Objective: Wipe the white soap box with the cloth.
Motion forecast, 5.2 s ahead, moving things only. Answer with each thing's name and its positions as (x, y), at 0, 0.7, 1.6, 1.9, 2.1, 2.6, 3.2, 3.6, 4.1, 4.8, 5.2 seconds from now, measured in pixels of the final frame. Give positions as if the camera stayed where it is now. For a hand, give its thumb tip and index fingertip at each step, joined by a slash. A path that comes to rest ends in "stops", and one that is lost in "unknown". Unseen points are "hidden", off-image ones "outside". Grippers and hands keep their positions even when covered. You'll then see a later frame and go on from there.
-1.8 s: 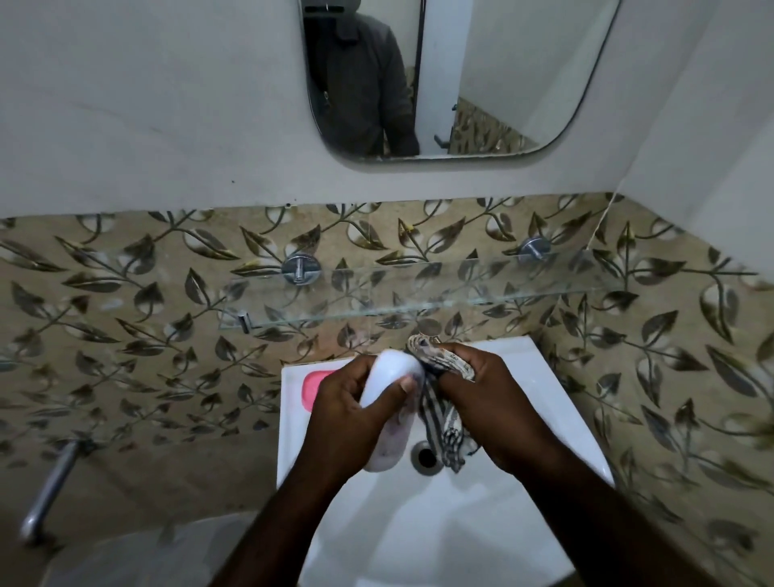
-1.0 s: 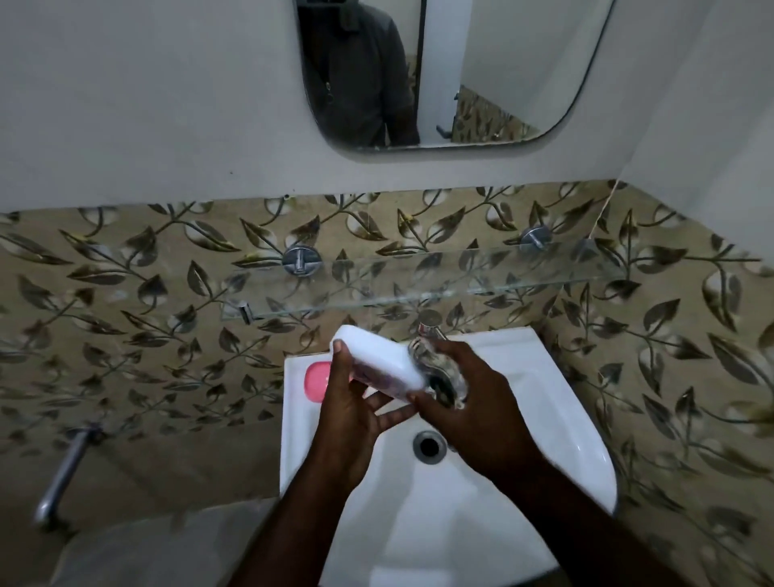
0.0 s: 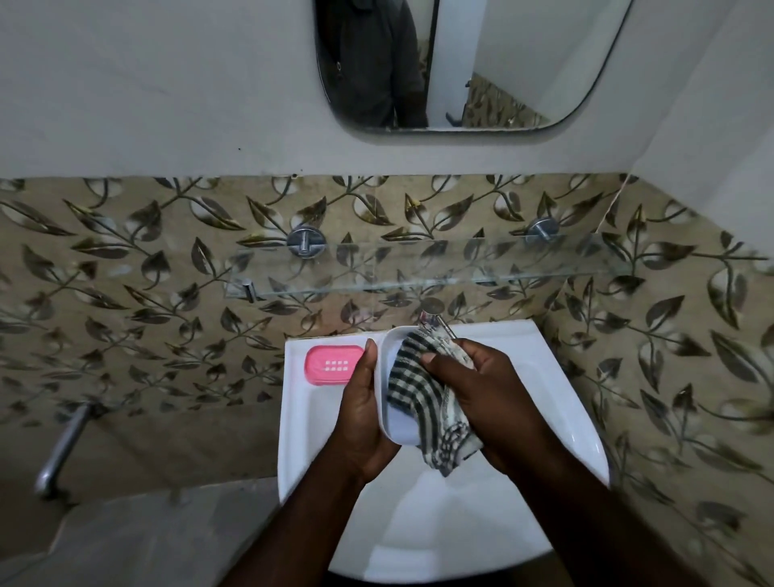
white soap box: (405, 382) (417, 362) (431, 328) (422, 346) (419, 359) (417, 346) (430, 345) (415, 365) (403, 352) (396, 364) (404, 369)
checked cloth: (433, 399) (427, 383) (431, 400) (421, 399) (425, 403) (413, 401) (451, 391) (423, 401) (410, 396) (409, 404) (419, 412)
left hand: (376, 349)/(427, 352) (402, 322)/(445, 333) (405, 289)/(433, 293) (399, 298)/(434, 311) (402, 314)/(427, 324) (398, 302)/(420, 313) (444, 311)/(444, 312) (428, 347)/(441, 327) (404, 342)/(437, 330) (389, 337)/(416, 334) (389, 329)/(424, 347)
right hand: (428, 354)/(419, 347) (416, 349)/(407, 361) (418, 397)/(404, 385) (436, 414)/(414, 386) (437, 415)/(415, 401) (424, 414)/(406, 407) (419, 389)/(438, 390) (420, 412)/(403, 398) (429, 413)/(403, 382) (425, 429)/(408, 412) (403, 423)/(423, 424)

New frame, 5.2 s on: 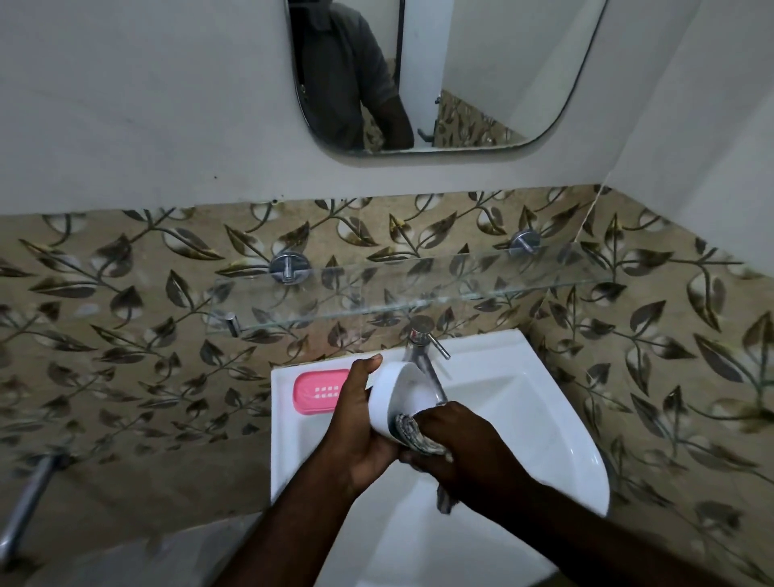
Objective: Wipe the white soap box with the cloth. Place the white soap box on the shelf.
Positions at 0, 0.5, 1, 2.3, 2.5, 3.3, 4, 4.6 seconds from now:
white soap box: (403, 397) (384, 381) (413, 423) (417, 408) (421, 379) (489, 250) (484, 262) (484, 262)
checked cloth: (421, 441) (402, 444) (424, 367) (428, 470) (442, 440) (568, 348) (520, 364) (442, 411)
left hand: (385, 357)/(420, 371) (371, 351)/(408, 360) (384, 377)/(428, 379) (404, 371)/(422, 376) (416, 361)/(430, 360) (481, 218)/(489, 224) (440, 263)/(443, 279) (426, 370)/(429, 373)
right hand: (405, 454)/(426, 452) (397, 458)/(383, 440) (442, 391)/(419, 363) (422, 452)/(431, 453) (433, 390)/(414, 401) (593, 317)/(532, 314) (530, 341)/(500, 339) (433, 383)/(422, 373)

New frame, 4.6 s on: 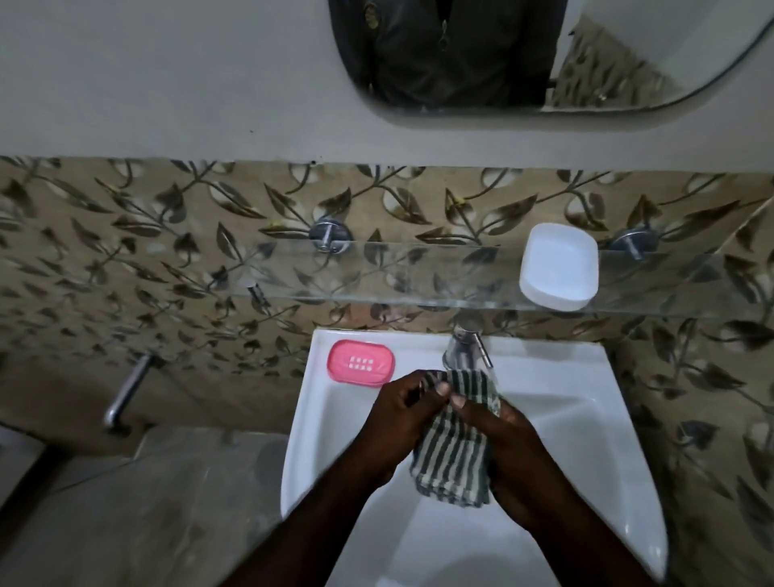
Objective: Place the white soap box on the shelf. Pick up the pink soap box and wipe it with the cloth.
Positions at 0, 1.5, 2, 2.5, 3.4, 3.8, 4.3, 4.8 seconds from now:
checked cloth: (455, 436) (429, 431) (481, 429) (477, 424) (420, 427) (430, 411) (422, 410) (402, 440)
pink slotted soap box: (360, 363) (376, 383) (392, 411) (445, 441) (401, 434) (419, 432) (405, 395) (387, 370)
left hand: (448, 384)/(454, 387) (348, 345)/(365, 374) (376, 376)/(422, 389) (413, 395)/(467, 404) (400, 382)/(444, 387) (416, 369)/(461, 377) (404, 352)/(445, 350) (380, 358)/(425, 361)
right hand: (450, 403)/(444, 386) (415, 370)/(410, 380) (466, 399)/(474, 381) (469, 426)/(453, 405) (406, 397)/(411, 384) (421, 372)/(420, 356) (401, 375)/(407, 351) (376, 405)/(397, 392)

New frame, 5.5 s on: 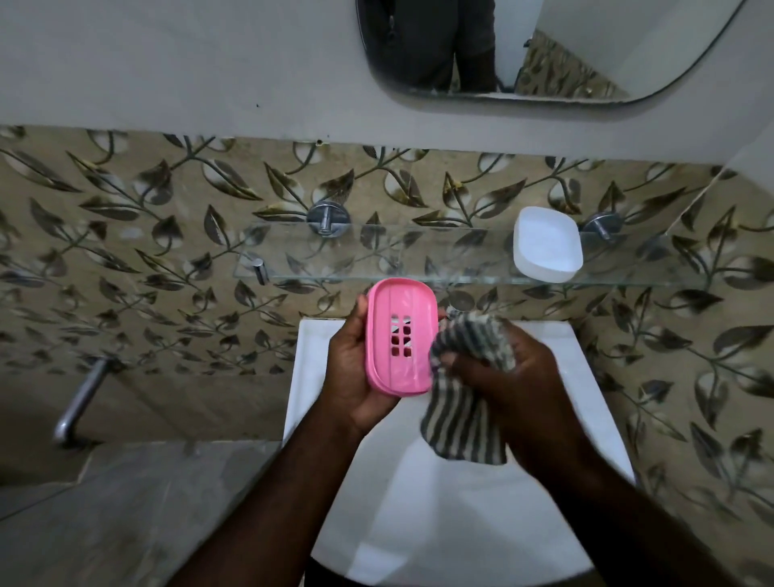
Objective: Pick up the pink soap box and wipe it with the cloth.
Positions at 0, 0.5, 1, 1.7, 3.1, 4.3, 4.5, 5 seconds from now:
checked cloth: (467, 387) (403, 413) (422, 417) (426, 412) (394, 426) (419, 378) (393, 401) (406, 401)
pink slotted soap box: (402, 336) (402, 350) (429, 338) (413, 336) (404, 348) (396, 347) (405, 342) (394, 339)
left hand: (371, 298)/(423, 310) (384, 318)/(422, 330) (410, 303)/(455, 324) (403, 298)/(441, 318) (390, 324)/(413, 295) (371, 309)/(429, 303) (378, 307)/(431, 297) (381, 307)/(417, 294)
right hand: (447, 358)/(448, 339) (394, 421)/(390, 401) (429, 411)/(397, 390) (406, 398)/(407, 375) (385, 409)/(382, 386) (414, 374)/(400, 343) (398, 393)/(373, 362) (400, 388)/(390, 364)

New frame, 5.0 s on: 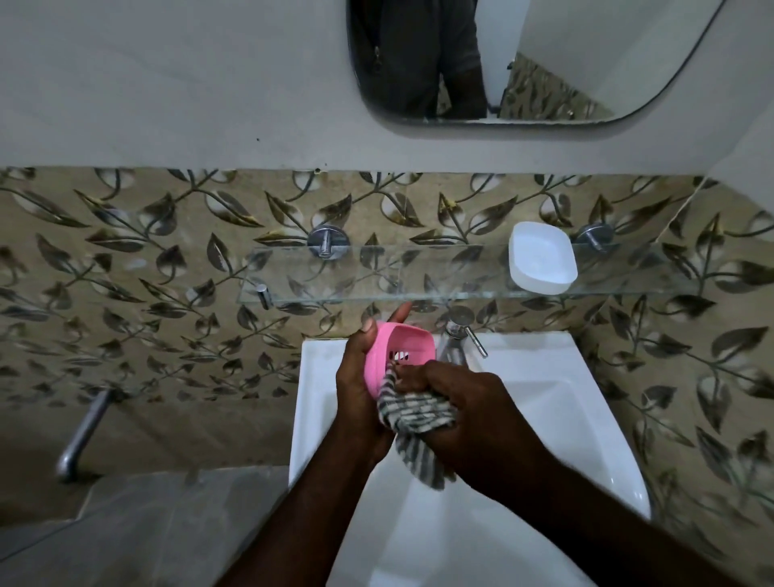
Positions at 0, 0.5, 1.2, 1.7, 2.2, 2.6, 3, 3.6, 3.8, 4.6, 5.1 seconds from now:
checked cloth: (414, 419) (440, 406) (423, 408) (409, 408) (406, 417) (415, 412) (437, 425) (416, 440) (429, 418) (496, 393) (441, 455)
pink slotted soap box: (398, 357) (395, 363) (393, 362) (397, 351) (391, 360) (392, 358) (397, 370) (400, 346) (398, 351) (406, 356) (411, 367)
left hand: (384, 327)/(418, 312) (360, 329)/(410, 313) (359, 327)/(410, 322) (383, 315)/(422, 302) (365, 322)/(413, 319) (369, 322)/(418, 319) (369, 322)/(415, 339) (376, 320)/(439, 356) (367, 316)/(434, 342) (363, 329)/(422, 326) (402, 345)/(446, 348)
right hand: (406, 406)/(396, 383) (451, 418)/(414, 385) (412, 431)/(401, 388) (387, 404)/(386, 376) (385, 406)/(380, 386) (401, 405)/(391, 384) (422, 421)/(417, 404) (399, 425)/(391, 395) (422, 417)/(408, 392) (475, 372)/(489, 341) (422, 407)/(416, 390)

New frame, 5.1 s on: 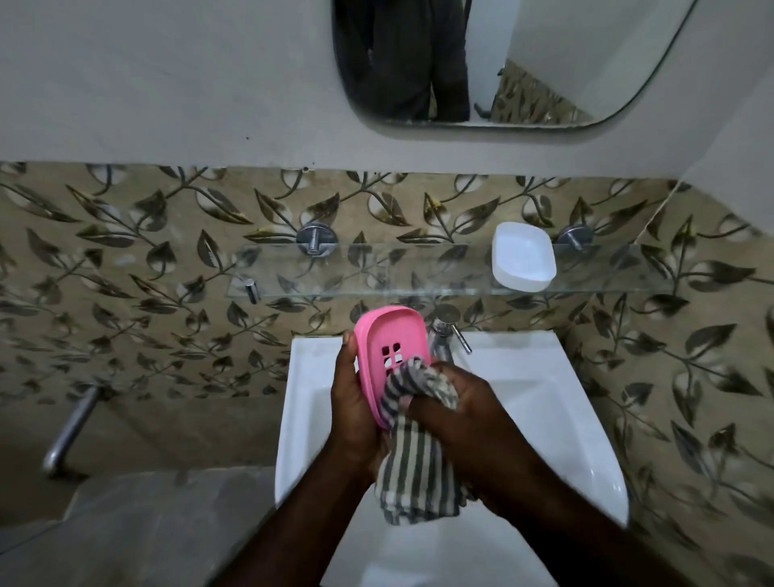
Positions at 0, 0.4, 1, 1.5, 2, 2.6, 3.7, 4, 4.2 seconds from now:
checked cloth: (418, 442) (414, 410) (418, 407) (434, 381) (452, 400) (443, 415) (426, 367) (437, 360) (435, 359)
pink slotted soap box: (392, 358) (406, 377) (416, 379) (413, 369) (421, 376) (412, 352) (413, 373) stops
left hand: (381, 336)/(427, 341) (371, 344)/(441, 368) (386, 342)/(446, 363) (393, 330)/(447, 341) (406, 327)/(443, 343) (407, 319)/(430, 337) (432, 380)/(449, 367) (432, 385)/(447, 377) (431, 383)/(444, 379)
right hand: (401, 397)/(395, 380) (418, 426)/(397, 399) (431, 415)/(400, 389) (425, 346)/(416, 332) (459, 409)/(445, 382) (437, 388)/(422, 369) (440, 373)/(415, 321) (446, 371)/(423, 311) (442, 364)/(420, 301)

